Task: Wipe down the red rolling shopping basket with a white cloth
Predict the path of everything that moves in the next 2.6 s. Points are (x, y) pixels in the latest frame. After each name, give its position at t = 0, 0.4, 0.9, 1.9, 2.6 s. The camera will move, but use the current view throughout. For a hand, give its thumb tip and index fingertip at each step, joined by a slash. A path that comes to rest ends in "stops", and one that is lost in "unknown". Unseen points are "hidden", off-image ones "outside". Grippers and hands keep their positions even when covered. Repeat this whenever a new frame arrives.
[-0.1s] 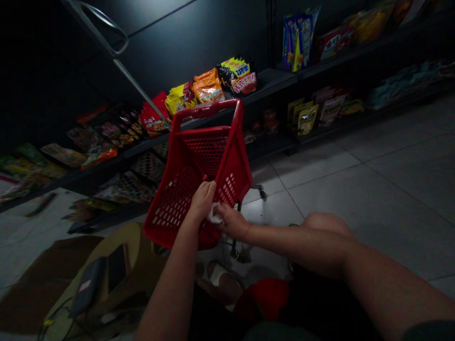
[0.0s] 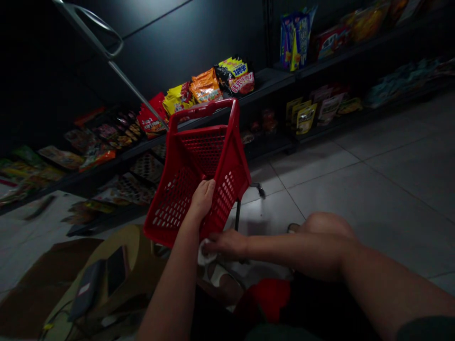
white cloth: (206, 250) (221, 193) (231, 183) (239, 154) (244, 143)
left hand: (213, 180)/(219, 186) (213, 179)/(218, 185) (212, 187)/(218, 190) (215, 195)/(221, 196) (213, 188)/(218, 189)
right hand: (215, 254)/(206, 248) (218, 202)/(217, 196) (232, 184)/(229, 180) (241, 157)/(238, 152) (245, 155)/(244, 140)

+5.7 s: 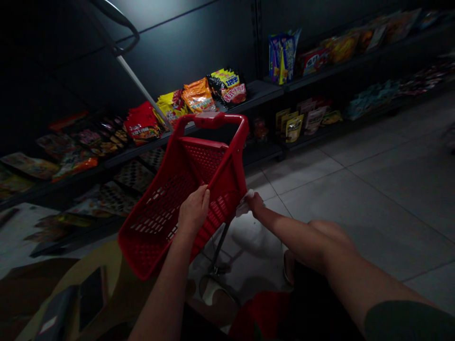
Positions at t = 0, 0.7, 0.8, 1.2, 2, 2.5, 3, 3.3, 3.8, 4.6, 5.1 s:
red rolling shopping basket: (189, 189) (184, 192) (183, 192) (183, 196) (183, 200) (177, 204) (172, 201) (158, 216) (158, 218) (153, 219) (155, 224)
white cloth: (244, 203) (236, 177) (235, 178) (209, 181) (239, 144) (231, 152) (243, 151) (228, 203) (218, 146) (189, 199) (207, 176)
left hand: (208, 191)/(209, 187) (206, 194)/(208, 189) (206, 193)/(209, 189) (203, 205)/(206, 199) (200, 211)/(204, 205) (197, 214)/(201, 208) (187, 211)/(196, 210) (191, 206)/(200, 214) (174, 229)/(185, 240) (158, 241)/(172, 254) (161, 242)/(173, 254)
right hand: (246, 195)/(245, 194) (237, 180)/(241, 165) (235, 182)/(240, 167) (216, 190)/(206, 189) (246, 151)/(235, 142) (237, 158)/(227, 152) (245, 149)/(235, 140) (231, 204)/(220, 194) (219, 143)/(211, 143) (204, 196)/(191, 205) (205, 171)/(203, 173)

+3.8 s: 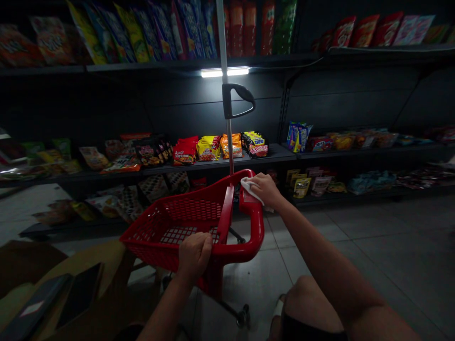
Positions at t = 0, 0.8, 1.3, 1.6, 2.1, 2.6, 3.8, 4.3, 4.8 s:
red rolling shopping basket: (198, 225) (196, 224) (197, 228) (199, 224) (201, 227) (205, 225) (210, 221) (211, 219) (213, 211)
white cloth: (250, 188) (229, 217) (235, 206) (243, 216) (238, 209) (214, 244) (239, 242) (244, 250) (242, 244)
left hand: (208, 237)/(209, 250) (197, 241)/(200, 256) (199, 243)/(202, 257) (199, 240)/(201, 254) (198, 240)/(201, 254) (198, 237)/(200, 251) (197, 233)/(198, 247) (190, 227)/(195, 228) (228, 245)/(229, 225)
right hand: (251, 186)/(245, 184) (239, 218)/(229, 222) (235, 202)/(233, 203) (222, 234)/(217, 235) (229, 205)/(228, 205) (216, 257)/(217, 252) (241, 231)/(235, 231) (249, 235)/(243, 234) (248, 213)/(240, 214)

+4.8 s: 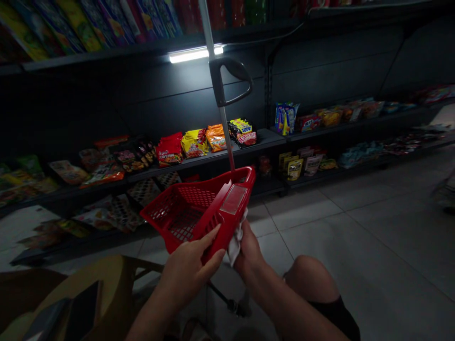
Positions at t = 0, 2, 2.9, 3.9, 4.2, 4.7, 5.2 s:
red rolling shopping basket: (200, 214) (201, 220) (190, 226) (179, 221) (180, 224) (193, 220) (200, 216)
white cloth: (235, 243) (256, 240) (238, 214) (215, 194) (209, 162) (236, 199) (243, 222)
left hand: (219, 249)/(220, 226) (213, 258)/(213, 227) (184, 267)/(189, 235) (214, 232)/(210, 240) (216, 234)/(210, 243) (214, 235)/(207, 244) (215, 232)/(206, 242)
right hand: (239, 210)/(231, 212) (263, 213)/(262, 207) (245, 222)/(236, 220) (210, 176)/(212, 169) (203, 140)/(203, 132) (238, 205)/(240, 197) (245, 240)/(244, 231)

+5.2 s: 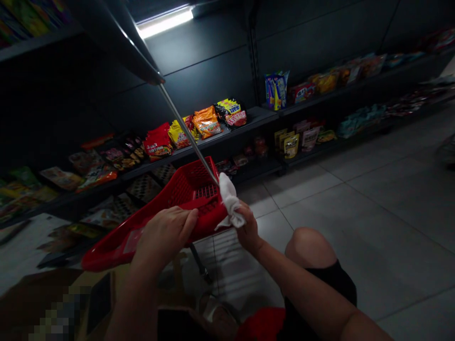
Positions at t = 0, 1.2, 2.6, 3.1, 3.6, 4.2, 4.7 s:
red rolling shopping basket: (181, 201) (184, 202) (179, 205) (168, 206) (178, 218) stops
white cloth: (230, 202) (236, 221) (209, 203) (188, 209) (195, 213) (252, 191) (189, 226)
left hand: (197, 214)/(193, 225) (198, 208)/(192, 222) (177, 214)/(172, 198) (177, 238)/(174, 213) unknown
right hand: (233, 219)/(231, 210) (238, 218)/(237, 217) (211, 212)/(206, 199) (188, 209)/(188, 212) (188, 214)/(190, 218) (248, 192)/(244, 189) (194, 230)/(186, 224)

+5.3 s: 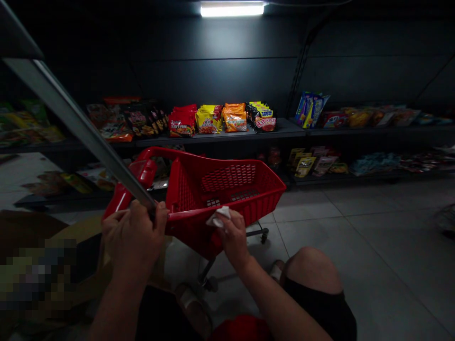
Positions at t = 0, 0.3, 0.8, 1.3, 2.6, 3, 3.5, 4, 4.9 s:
red rolling shopping basket: (206, 197) (204, 198) (206, 197) (205, 202) (212, 198) (212, 200) (211, 196) (210, 201) (215, 201)
white cloth: (219, 218) (254, 207) (208, 224) (215, 227) (224, 230) (265, 209) (252, 224) (239, 238) (250, 223)
left hand: (162, 205)/(154, 207) (154, 205)/(146, 207) (156, 204)/(148, 204) (157, 205)/(150, 205) (166, 204)/(159, 205) (169, 203)/(160, 204) (159, 202)/(151, 201) (157, 202)/(150, 202) (147, 193)/(141, 194)
right hand: (224, 221)/(221, 212) (257, 209)/(252, 204) (210, 223)/(208, 216) (207, 241)/(201, 239) (215, 245)/(211, 246) (260, 216)/(260, 211) unknown

